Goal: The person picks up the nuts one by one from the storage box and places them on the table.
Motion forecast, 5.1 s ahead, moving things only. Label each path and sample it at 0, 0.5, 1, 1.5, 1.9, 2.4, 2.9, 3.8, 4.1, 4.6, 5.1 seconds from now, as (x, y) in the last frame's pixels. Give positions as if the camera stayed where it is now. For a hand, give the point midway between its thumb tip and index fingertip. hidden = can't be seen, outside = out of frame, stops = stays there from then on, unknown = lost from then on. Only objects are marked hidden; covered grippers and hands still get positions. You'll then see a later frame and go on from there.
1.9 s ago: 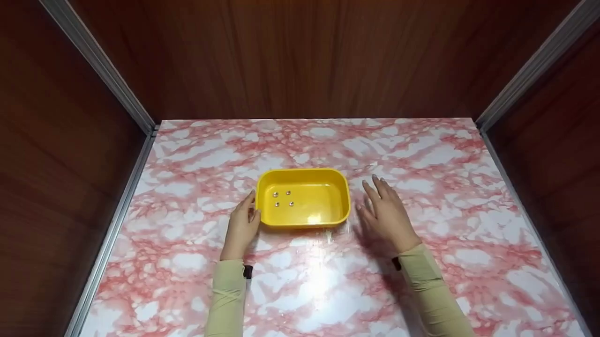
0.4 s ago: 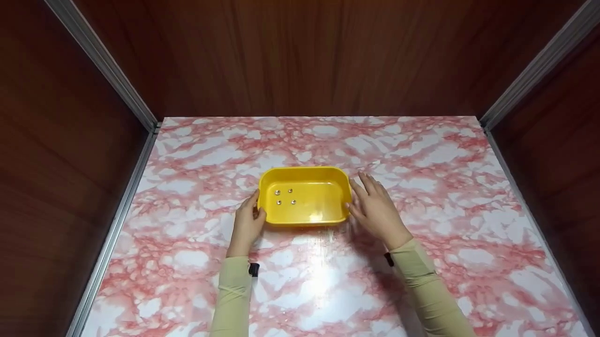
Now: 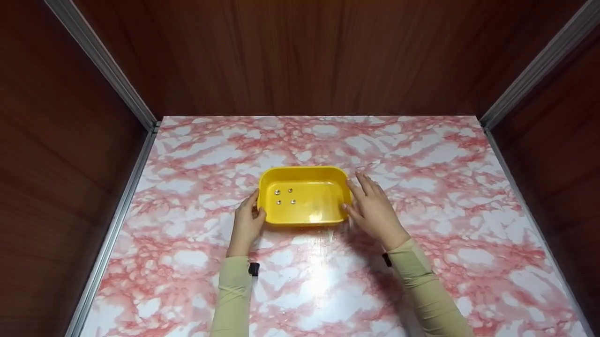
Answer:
right hand: (350, 190) (345, 190) (343, 189) (339, 189) (337, 187) (333, 186) (331, 186) (328, 186) (325, 187) (321, 186) (316, 187)

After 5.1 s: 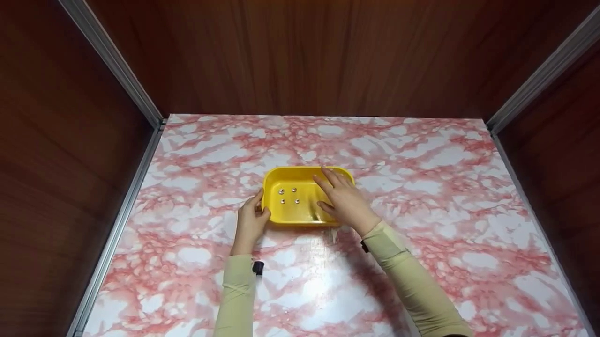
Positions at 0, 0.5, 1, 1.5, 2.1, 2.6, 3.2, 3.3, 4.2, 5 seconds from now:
right hand: (321, 187) (318, 187) (315, 187) (312, 188) (309, 186) (308, 185) (306, 183) (307, 183) (308, 180) (308, 177)

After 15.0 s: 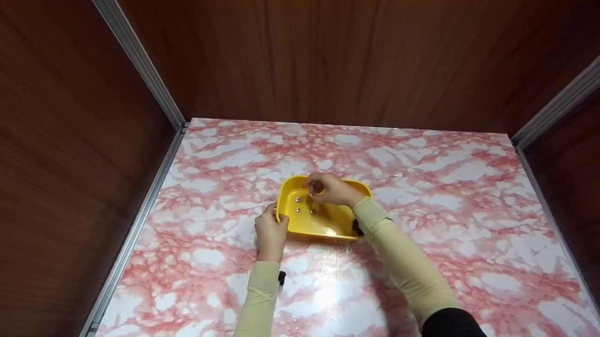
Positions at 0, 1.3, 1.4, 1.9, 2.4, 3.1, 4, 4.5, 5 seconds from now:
small silver nut: (311, 195) (320, 191) (321, 191) (325, 191) (329, 191) (339, 190) (357, 187) (366, 188) (374, 186)
right hand: (314, 189) (320, 184) (321, 183) (326, 184) (330, 184) (341, 184) (358, 181) (368, 181) (377, 179)

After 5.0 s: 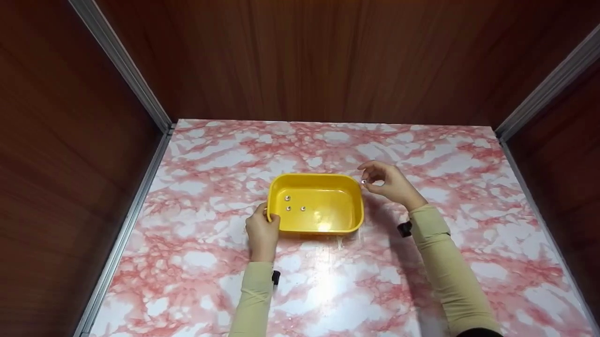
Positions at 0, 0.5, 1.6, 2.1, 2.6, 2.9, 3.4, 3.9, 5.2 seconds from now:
small silver nut: (364, 182) (370, 182) (373, 189) (370, 192) stops
right hand: (366, 175) (372, 175) (376, 182) (375, 186) (374, 187) (374, 187) stops

